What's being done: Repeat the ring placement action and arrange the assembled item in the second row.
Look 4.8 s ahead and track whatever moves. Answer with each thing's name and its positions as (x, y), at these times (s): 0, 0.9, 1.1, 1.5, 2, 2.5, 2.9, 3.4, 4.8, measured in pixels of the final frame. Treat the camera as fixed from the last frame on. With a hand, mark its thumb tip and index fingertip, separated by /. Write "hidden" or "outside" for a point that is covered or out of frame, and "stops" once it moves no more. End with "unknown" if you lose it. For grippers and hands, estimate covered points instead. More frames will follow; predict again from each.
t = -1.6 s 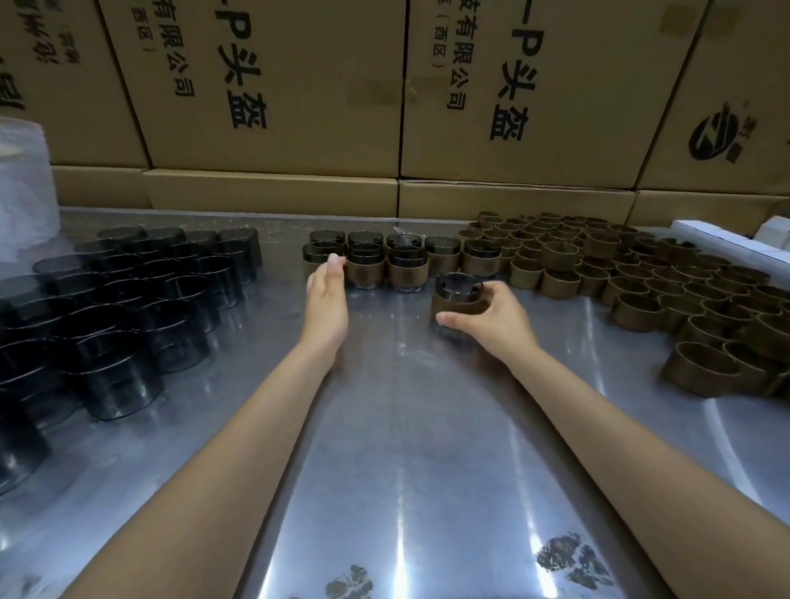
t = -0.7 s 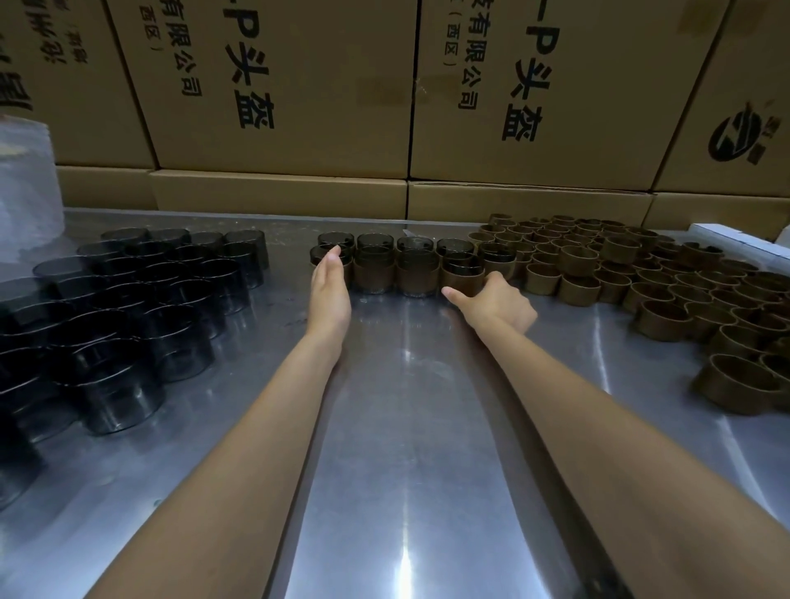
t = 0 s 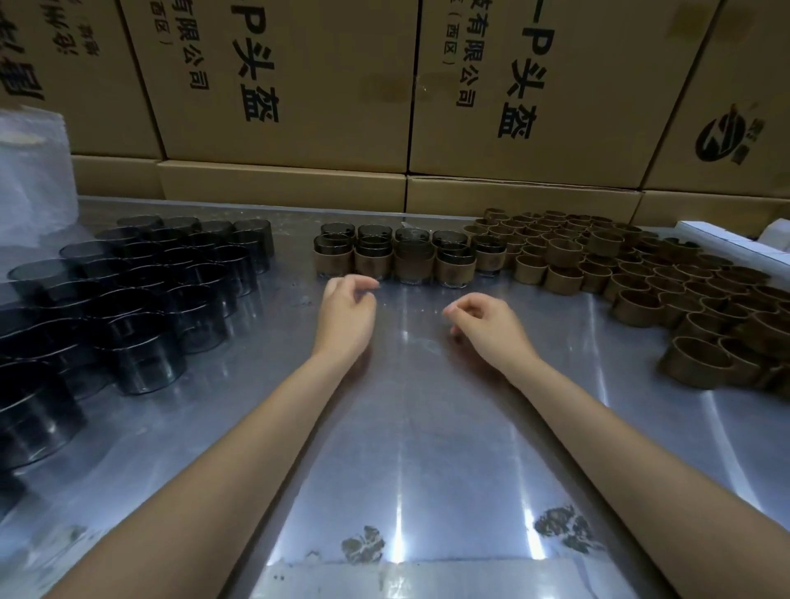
smoky glass cup: (146, 352) (136, 357) (193, 360) (377, 328) (404, 314) (456, 313) (457, 333) stops
brown sleeve ring: (638, 308) (638, 308) (638, 308) (638, 308) (638, 308) (638, 308) (638, 308) (640, 308) (459, 284)
left hand: (363, 289)/(378, 279) (284, 318)/(239, 294) (327, 328)/(286, 293) (475, 378)/(470, 323) (486, 343)/(480, 280) (452, 321)/(453, 305) (450, 331)/(447, 318) (450, 322)/(449, 315) (441, 297)/(449, 271)
right hand: (449, 305)/(442, 313) (443, 340)/(438, 350) (443, 340)/(438, 350) (432, 354)/(433, 346) (425, 353)/(423, 319) (441, 315)/(459, 270) (440, 342)/(453, 295) (594, 311)/(604, 294) (470, 278)/(456, 261)

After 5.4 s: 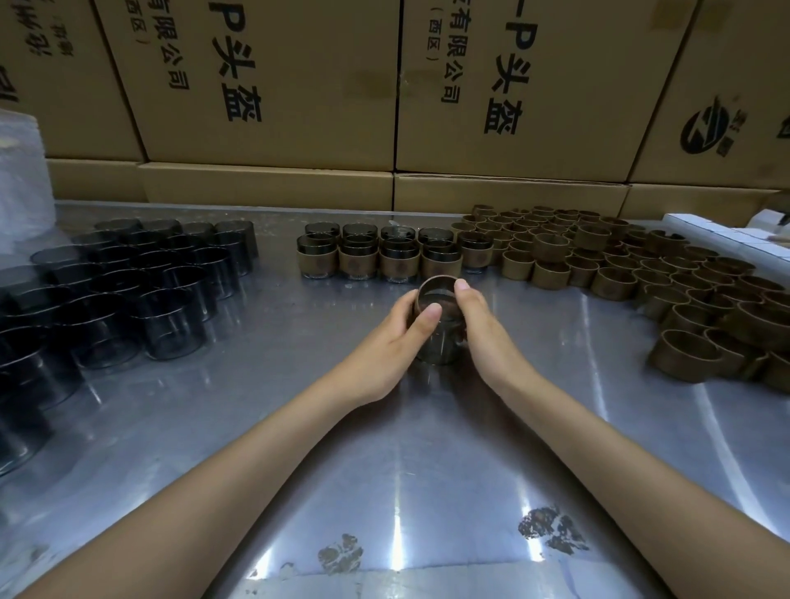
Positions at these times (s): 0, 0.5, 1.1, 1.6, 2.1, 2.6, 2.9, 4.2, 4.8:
smoky glass cup: (439, 331) (430, 328) (434, 325) (427, 328) (444, 333) (442, 348) (428, 346) (420, 336) (469, 292)
brown sleeve ring: (441, 300) (431, 284) (434, 300) (430, 305) (446, 324) (445, 344) (429, 326) (420, 340) (469, 296)
left hand: (440, 305)/(448, 290) (419, 263)/(427, 293) (412, 281)/(422, 291) (405, 286)/(421, 293) (421, 334)/(446, 337) (424, 362)/(462, 341) (404, 259)/(435, 319) (391, 281)/(414, 312) (347, 286)/(344, 266)
right hand: (456, 279)/(436, 285) (432, 270)/(414, 291) (454, 278)/(424, 283) (443, 285)/(413, 337) (472, 313)/(426, 320) (457, 336)/(406, 329) (447, 270)/(420, 322) (419, 322)/(432, 327) (458, 297)/(477, 270)

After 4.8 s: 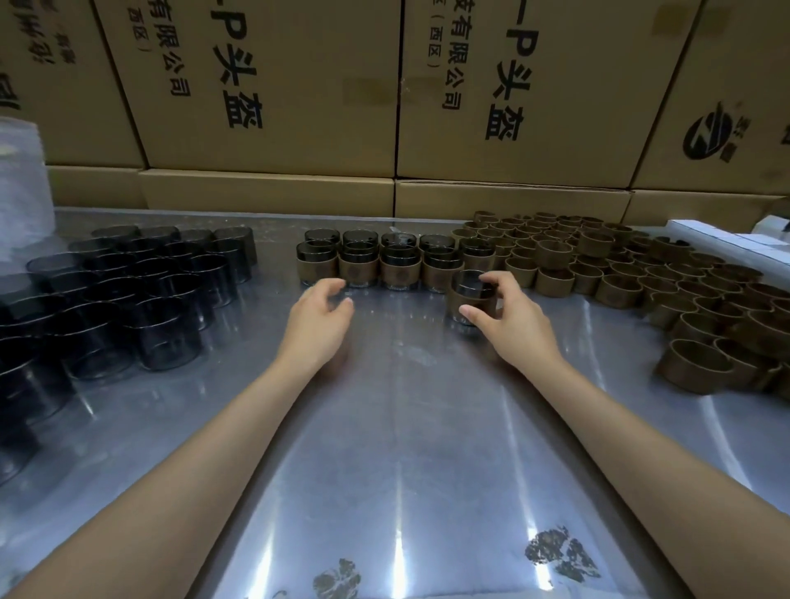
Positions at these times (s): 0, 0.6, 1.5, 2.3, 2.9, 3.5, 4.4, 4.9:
smoky glass cup: (472, 300) (486, 274) stops
brown sleeve ring: (472, 305) (486, 278) stops
smoky glass cup: (167, 333) (167, 333) (167, 333) (184, 332) (400, 340) (447, 323) (440, 340) (440, 340)
left hand: (346, 294)/(344, 274) (309, 293)/(308, 262) (316, 297)/(325, 285) (296, 314)/(267, 288) (417, 358)/(460, 361) (424, 334)/(426, 288) (400, 343)/(411, 325) (401, 344)/(418, 333)
right hand: (460, 305)/(479, 278) (478, 276)/(513, 265) (508, 272)/(521, 270) (486, 323)/(488, 308) (408, 393)/(410, 363) (430, 324)/(448, 302) (526, 287)/(535, 276) (532, 267)/(542, 258)

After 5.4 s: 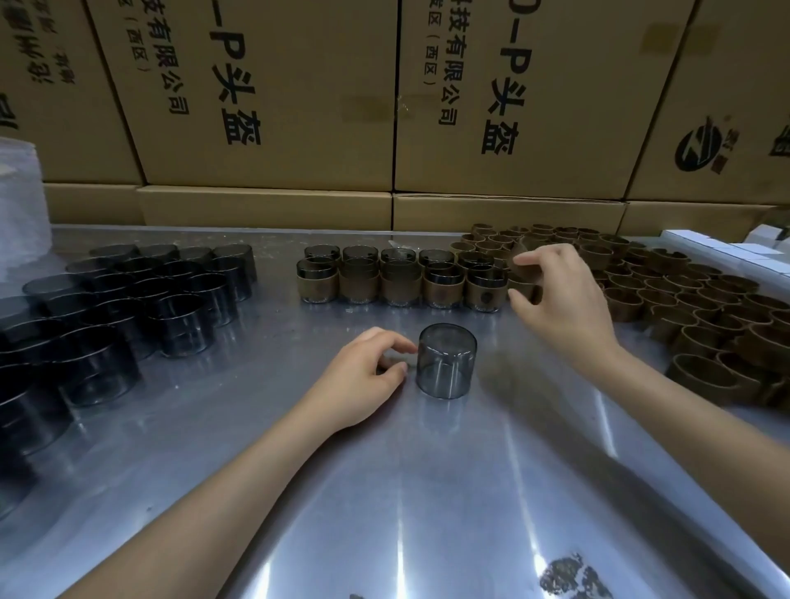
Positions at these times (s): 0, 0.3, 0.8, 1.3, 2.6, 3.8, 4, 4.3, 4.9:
smoky glass cup: (446, 361) (446, 361) (446, 361) (439, 358) (444, 353) (446, 333) (445, 332) (438, 360) (420, 357)
brown sleeve ring: (528, 277) (485, 302) (447, 332) (443, 336) (444, 319) (449, 345) (447, 345) (439, 345) (422, 365)
left hand: (405, 361)/(418, 350) (403, 353)/(417, 351) (419, 324)/(435, 338) (440, 345)/(430, 336) (421, 310)/(436, 324) (420, 317)/(453, 327) (419, 314)/(453, 327) (392, 286)/(437, 331) (430, 354)/(407, 353)
right hand: (513, 287)/(517, 258) (499, 284)/(511, 279) (467, 307)/(442, 310) (457, 312)/(437, 310) (464, 312)/(436, 299) (486, 345)/(428, 342) (483, 349)/(422, 342) (482, 296)/(420, 335) (439, 346)/(428, 348)

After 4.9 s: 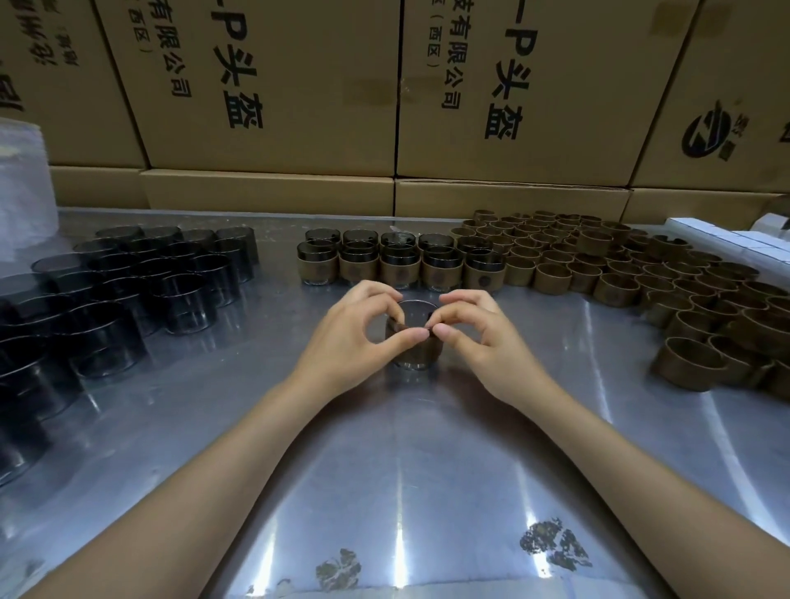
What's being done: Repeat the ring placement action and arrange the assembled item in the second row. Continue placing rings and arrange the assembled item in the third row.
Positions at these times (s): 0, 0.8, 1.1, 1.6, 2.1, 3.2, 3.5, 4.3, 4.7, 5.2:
smoky glass cup: (415, 335) (308, 294) (306, 285) (312, 280) stops
brown sleeve ring: (415, 341) (308, 299) (306, 290) (312, 284) stops
smoky glass cup: (188, 303) (188, 303) (188, 303) (188, 303) (188, 303) (189, 303) (316, 315) (432, 300) (449, 319) (444, 332)
left hand: (424, 332)/(402, 332) (319, 294)/(303, 268) (321, 291)/(273, 250) (325, 283)/(279, 247) (326, 288)/(280, 250) (224, 309)/(225, 284) (332, 309)/(341, 299) (401, 295)/(411, 274) (413, 322)/(423, 313) (402, 327)/(410, 327)
right hand: (433, 325)/(423, 327) (477, 303)/(485, 284) (477, 297)/(477, 274) (472, 293)/(478, 275) (477, 292)/(480, 277) (450, 331)/(438, 338) (446, 330)/(435, 336) (425, 308)/(444, 274) (429, 320)/(442, 279) (466, 282)/(471, 272)

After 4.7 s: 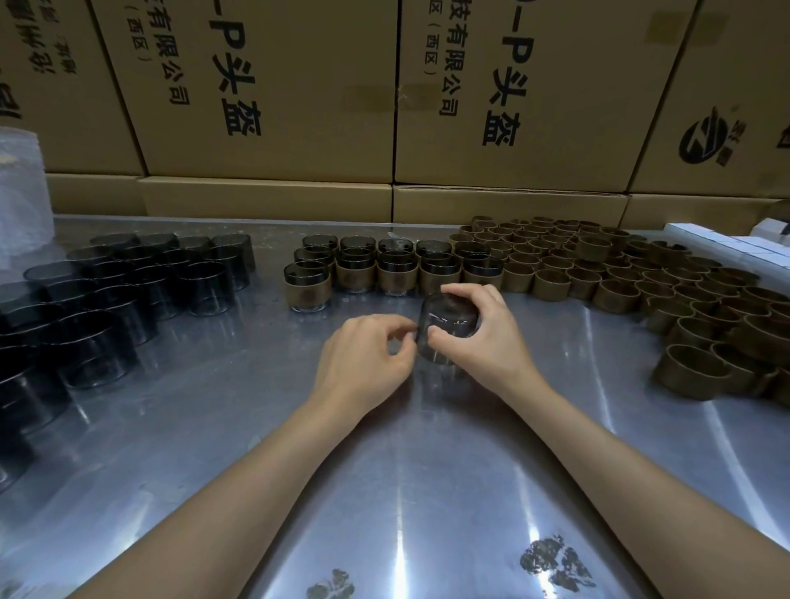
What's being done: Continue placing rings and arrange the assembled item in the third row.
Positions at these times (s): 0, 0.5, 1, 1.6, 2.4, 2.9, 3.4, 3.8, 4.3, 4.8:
brown sleeve ring: (551, 284) (551, 284) (551, 282) (540, 288) (468, 302) (446, 304) (445, 310) (444, 301) (450, 302) (453, 315)
left hand: (410, 330)/(420, 321) (399, 335)/(407, 335) (396, 336)/(403, 344) (395, 336)/(404, 344) (429, 293)/(449, 285) (416, 299)/(442, 311) (425, 303)/(437, 301) (432, 288)/(446, 291) (431, 287)/(469, 302) (428, 294)/(459, 304)
right hand: (426, 327)/(440, 286) (463, 289)/(469, 279) (528, 303)/(550, 284) (533, 291)/(540, 289) (492, 280)/(468, 290) (464, 293)/(447, 297) (467, 290)/(452, 305) (467, 284)/(432, 298) (475, 286)/(435, 295) (477, 294)/(455, 292)

